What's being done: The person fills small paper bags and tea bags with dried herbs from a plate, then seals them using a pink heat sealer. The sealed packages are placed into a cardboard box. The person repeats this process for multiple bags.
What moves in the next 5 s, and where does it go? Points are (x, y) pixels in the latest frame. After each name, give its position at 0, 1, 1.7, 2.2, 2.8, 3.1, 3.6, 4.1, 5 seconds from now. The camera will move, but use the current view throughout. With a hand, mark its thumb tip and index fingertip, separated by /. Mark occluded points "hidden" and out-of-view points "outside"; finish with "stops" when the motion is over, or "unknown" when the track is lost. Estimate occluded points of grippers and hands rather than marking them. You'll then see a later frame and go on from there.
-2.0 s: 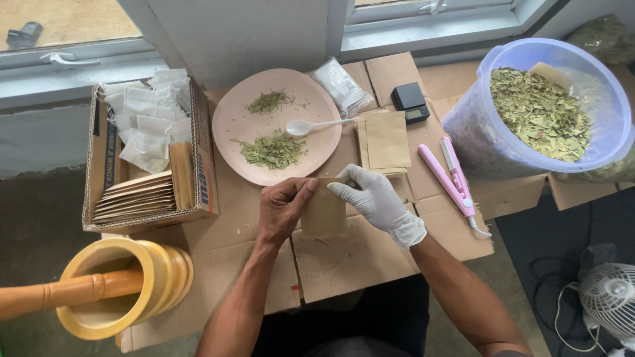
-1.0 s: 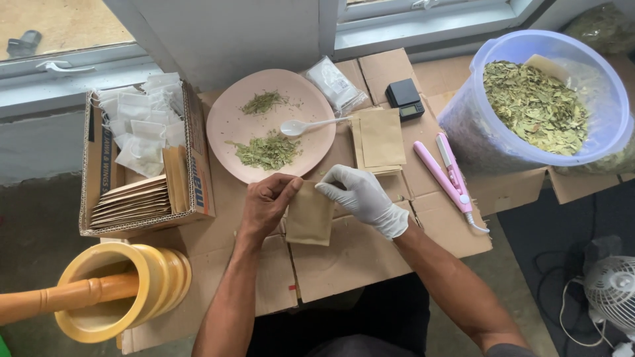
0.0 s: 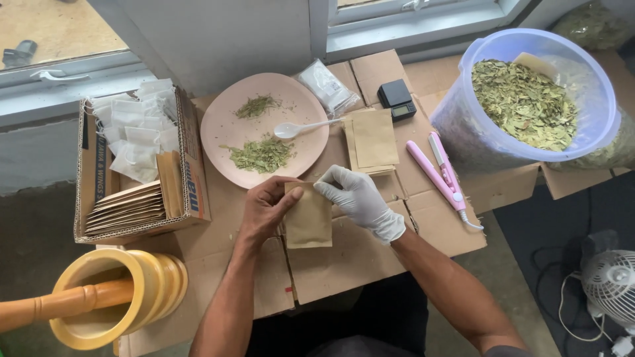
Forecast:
brown paper pouch: (308, 215) (319, 196) (325, 198) (323, 213) (324, 215) (322, 215) (320, 219) (321, 221) (325, 204)
left hand: (307, 191)/(307, 184) (311, 190)/(318, 189) (328, 195)/(326, 192) (315, 197)/(313, 205) (322, 195)/(316, 198) (316, 191)/(318, 191) (309, 193)/(315, 186) (317, 198)/(315, 190) (308, 184)/(313, 184)
right hand: (316, 187)/(319, 188) (440, 162)/(455, 143) (318, 192)/(323, 182) (312, 198)/(316, 195) (323, 196)/(324, 191) (323, 192)/(322, 189) (323, 192)/(318, 183) (324, 198)/(318, 188) (341, 183)/(341, 172)

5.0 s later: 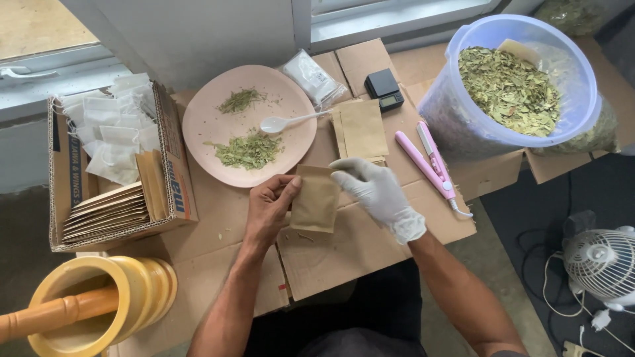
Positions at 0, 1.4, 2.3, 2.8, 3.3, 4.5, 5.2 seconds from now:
brown paper pouch: (316, 199) (311, 196) (307, 193) (298, 187) (295, 187) (298, 182) (291, 150)
pink heat sealer: (430, 163) (347, 175) (330, 172) (323, 168) (319, 167) (321, 164) (313, 131)
left hand: (298, 179)/(303, 179) (290, 181)/(296, 179) (288, 176)/(294, 175) (280, 172)/(288, 173) (278, 171)/(286, 169) (280, 170)/(286, 162) (281, 137)/(290, 136)
right hand: (332, 177)/(331, 166) (338, 196)/(340, 157) (325, 178)/(326, 160) (317, 172)/(317, 159) (314, 176)/(316, 159) (315, 171)/(317, 153) (312, 140)/(314, 121)

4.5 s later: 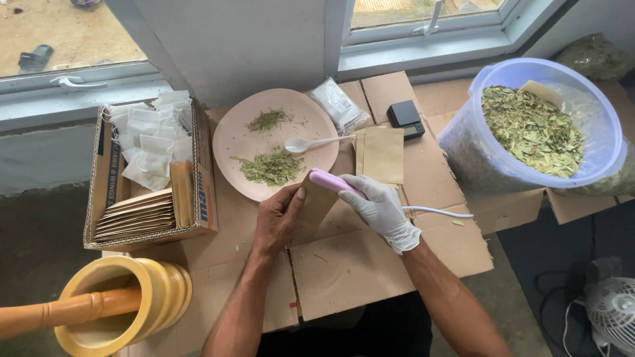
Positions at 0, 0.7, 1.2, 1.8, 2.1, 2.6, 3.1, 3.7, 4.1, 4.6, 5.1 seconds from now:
brown paper pouch: (317, 201) (314, 171) (310, 176) (304, 176) (303, 175) (291, 186) (299, 187) stops
pink heat sealer: (341, 186) (336, 154) (335, 157) (330, 156) (331, 155) (321, 163) (327, 165) (327, 170) stops
left hand: (302, 188)/(308, 182) (306, 158)/(314, 157) (300, 163)/(305, 160) (295, 163)/(301, 156) (294, 166)/(299, 157) (282, 171)/(288, 162) (291, 174)/(295, 167) (297, 172)/(302, 168) stops
right hand: (335, 192)/(338, 175) (335, 162)/(337, 145) (335, 169)/(337, 151) (333, 167)/(335, 149) (333, 167)/(333, 151) (325, 171)/(324, 156) (330, 174)/(332, 156) (327, 180)/(329, 162) stops

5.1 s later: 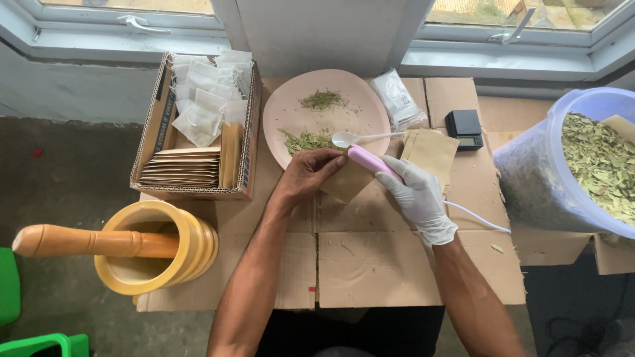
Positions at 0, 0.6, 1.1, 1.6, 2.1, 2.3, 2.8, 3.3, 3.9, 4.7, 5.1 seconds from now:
brown paper pouch: (347, 178) (348, 178) (349, 179) (331, 170) (219, 127) (223, 131) (222, 130) (231, 139) (234, 142) (232, 153) hidden
pink heat sealer: (374, 165) (375, 165) (376, 165) (393, 158) (472, 159) (469, 159) (463, 160) (463, 161) (461, 163) (457, 166) (481, 175)
left hand: (349, 160)/(354, 157) (348, 161)/(353, 156) (349, 162)/(356, 158) (318, 161)/(323, 156) (206, 107)/(208, 112) (213, 110)/(209, 109) (208, 108)/(208, 110) (227, 120)/(225, 129) (237, 133)/(233, 115) (241, 146)/(244, 129) (270, 136)/(270, 118)
right hand: (374, 175)/(379, 157) (374, 174)/(379, 156) (375, 175)/(380, 156) (390, 169)/(393, 146) (469, 165)/(470, 147) (465, 167)/(468, 148) (461, 169)/(464, 147) (461, 171)/(463, 151) (460, 170)/(461, 153) (455, 175)/(462, 150) (472, 184)/(490, 165)

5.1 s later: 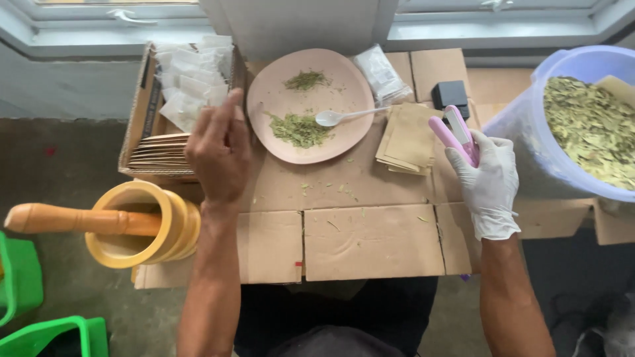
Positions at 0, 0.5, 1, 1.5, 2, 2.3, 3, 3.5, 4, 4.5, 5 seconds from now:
pink heat sealer: (459, 143) (464, 169) (460, 173) (463, 179) stops
white tea bag with herbs: hidden hidden hidden hidden hidden hidden hidden hidden hidden (194, 66) (329, 137)
left hand: (237, 112)/(236, 94) (321, 164)/(328, 154) (305, 155)/(314, 145) (295, 153)/(304, 142) (296, 154)/(307, 143) (296, 154)/(306, 143) (197, 32)/(204, 17) (204, 92)/(185, 77) (178, 86)/(180, 88) (176, 64)/(178, 64) (322, 133)/(313, 131)
right hand: (451, 153)/(471, 133) (446, 174)/(477, 158) (442, 173)/(475, 158) (351, 167)/(344, 159) (341, 173)/(340, 173) (341, 173)/(339, 173) (342, 171)/(339, 170) (345, 170)/(343, 169) (345, 170)/(342, 169) (347, 170)/(342, 168) (359, 166)/(362, 155)

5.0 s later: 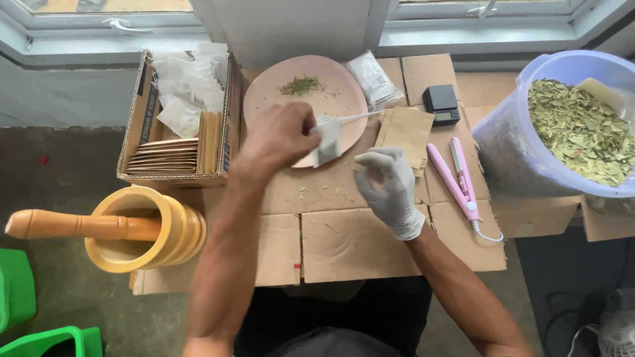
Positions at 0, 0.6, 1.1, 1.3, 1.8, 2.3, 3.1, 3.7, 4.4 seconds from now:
pink heat sealer: (457, 178) (457, 178) (457, 178) (457, 178) (457, 178) (457, 178) (457, 178) (454, 172) (417, 171)
white tea bag with herbs: (326, 140) (335, 166) (334, 166) (335, 166) (363, 163) (361, 160) (345, 169) (330, 163) (344, 167)
left hand: (319, 135)/(310, 134) (341, 153)/(330, 155) (335, 158)/(331, 155) (331, 155)/(331, 155) (312, 153)/(310, 157) (347, 195)/(333, 139) (334, 172)/(314, 128) (323, 165)/(308, 126) (335, 169)/(331, 125)
right hand: (356, 167)/(358, 157) (337, 165)/(341, 159) (343, 154)/(345, 145) (345, 152)/(347, 148) (368, 153)/(370, 151) (367, 144)/(370, 143) (370, 151)/(371, 142) (438, 184)/(468, 162) (405, 196)/(411, 153)

